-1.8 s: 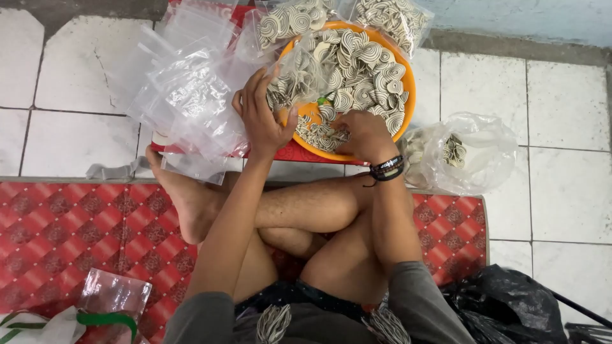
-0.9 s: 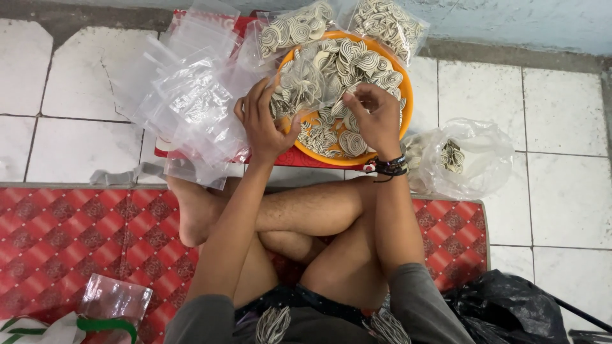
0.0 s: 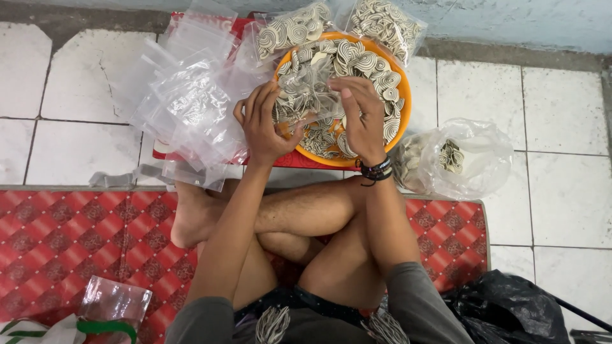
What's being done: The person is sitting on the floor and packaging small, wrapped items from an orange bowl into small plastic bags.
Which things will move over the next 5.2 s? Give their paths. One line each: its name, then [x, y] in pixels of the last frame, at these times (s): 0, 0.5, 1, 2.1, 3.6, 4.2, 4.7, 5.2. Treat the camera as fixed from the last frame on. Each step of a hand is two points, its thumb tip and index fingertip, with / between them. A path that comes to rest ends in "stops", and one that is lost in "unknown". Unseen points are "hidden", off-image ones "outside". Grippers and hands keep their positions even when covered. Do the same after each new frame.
small clear plastic bag of spiral crackers: [305, 95] [304, 98] [302, 98] [303, 104] [302, 103] [302, 105] stops
small stack of spiral crackers: [327, 97] [317, 101] [311, 101] [300, 106] [293, 109] hidden hidden hidden
left hand: [304, 119]/[281, 88] [303, 120]/[280, 90] [303, 118]/[279, 89] [310, 120]/[286, 90] [311, 116]/[285, 87] [312, 117]/[287, 87] [310, 117]/[289, 88] [312, 122]/[294, 90]
right hand: [347, 87]/[327, 85] [346, 94]/[326, 98] [346, 98]/[332, 98] [316, 115]/[303, 111] [305, 128]/[311, 106] [308, 136]/[308, 114] [307, 136]/[307, 117] [306, 139]/[304, 130]

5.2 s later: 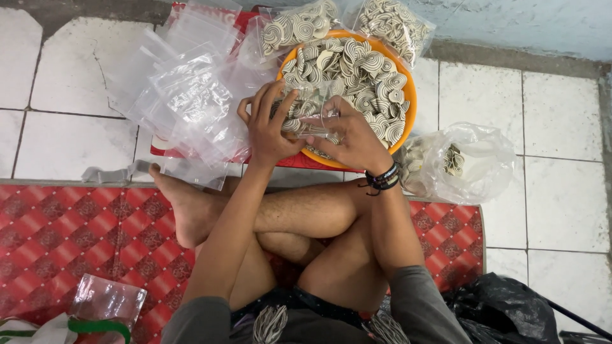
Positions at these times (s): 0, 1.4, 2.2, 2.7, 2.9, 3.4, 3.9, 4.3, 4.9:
small stack of spiral crackers: hidden hidden hidden [354, 145] [351, 140] [345, 129] [339, 118] stops
left hand: [316, 123]/[300, 90] [317, 119]/[293, 87] [308, 121]/[296, 88] [310, 107]/[282, 82] stops
right hand: [311, 141]/[309, 132] [317, 142]/[313, 123] [308, 143]/[305, 121] [349, 107]/[349, 106] [334, 133]/[333, 120] [334, 124]/[332, 112] [336, 118]/[332, 111] [335, 113]/[333, 108] [318, 133]/[321, 130]

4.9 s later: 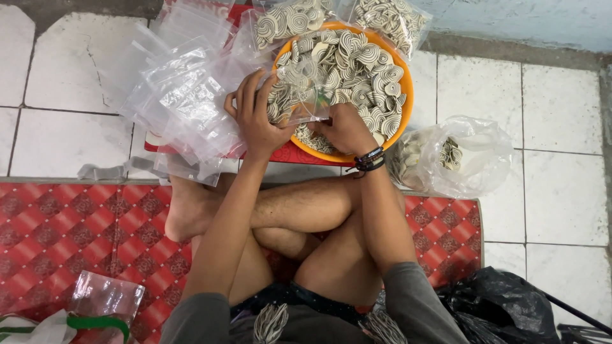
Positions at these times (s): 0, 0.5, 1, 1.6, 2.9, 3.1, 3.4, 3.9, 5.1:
small stack of spiral crackers: [338, 112] [338, 114] hidden hidden [311, 98] [308, 100] [301, 110] [295, 111] [285, 110]
right hand: [315, 128]/[318, 124] [330, 115]/[323, 111] [325, 135]/[325, 131] [310, 128]/[315, 126] [323, 93]/[323, 85] [325, 95]/[318, 90] [331, 104]/[311, 104] [325, 102]/[314, 132] [298, 119]/[297, 105]

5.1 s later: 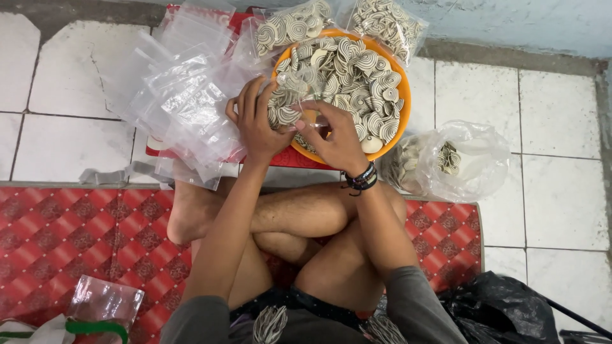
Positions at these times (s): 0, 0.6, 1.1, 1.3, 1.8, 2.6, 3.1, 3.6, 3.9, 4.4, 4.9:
right hand: [299, 124]/[297, 109] [293, 135]/[291, 118] [323, 111]/[311, 105] [354, 93]/[349, 94] [337, 131]/[335, 120] [303, 140]/[296, 124] [318, 136]/[318, 126] [309, 142]/[311, 128] [310, 144]/[313, 133] [321, 131]/[323, 121] [343, 93]/[350, 87]

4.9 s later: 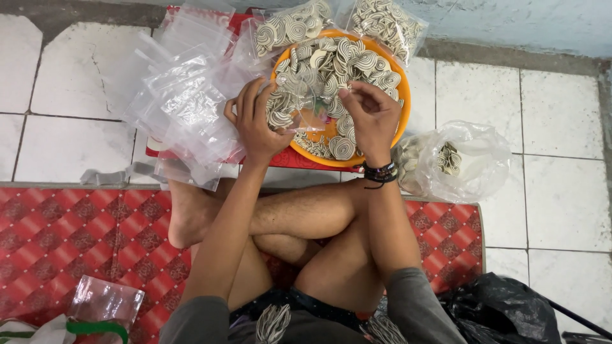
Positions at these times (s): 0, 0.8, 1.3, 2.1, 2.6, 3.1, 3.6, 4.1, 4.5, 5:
small stack of spiral crackers: [343, 93] [309, 102] hidden hidden hidden hidden hidden hidden hidden hidden
small stack of spiral crackers: hidden hidden hidden [363, 102] [338, 112] [330, 112] hidden hidden hidden [329, 124]
right hand: [342, 92]/[349, 86] [326, 98]/[320, 92] [343, 155]/[340, 134] [370, 100]/[368, 86] [342, 113]/[344, 108] [336, 112]/[338, 108] [317, 130]/[322, 125] [304, 125]/[307, 117] [315, 136]/[320, 130] [321, 132]/[319, 129]

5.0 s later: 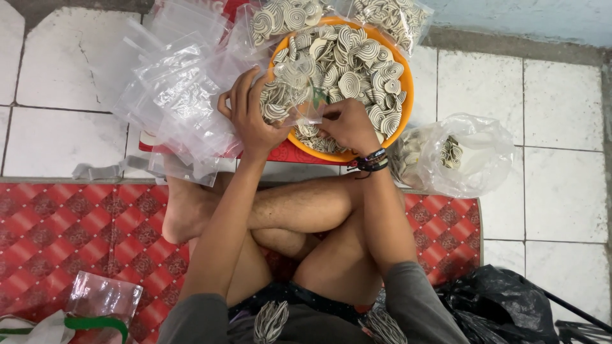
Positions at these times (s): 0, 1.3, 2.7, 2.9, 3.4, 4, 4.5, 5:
small stack of spiral crackers: [328, 116] [304, 99] [277, 106] [278, 106] [277, 100] stops
right hand: [319, 124]/[317, 121] [328, 88]/[323, 84] [291, 124]/[289, 119] [295, 124]/[295, 122] [334, 97]/[311, 83] [338, 135]/[338, 111] [347, 137]/[348, 122] [334, 118]/[336, 117]

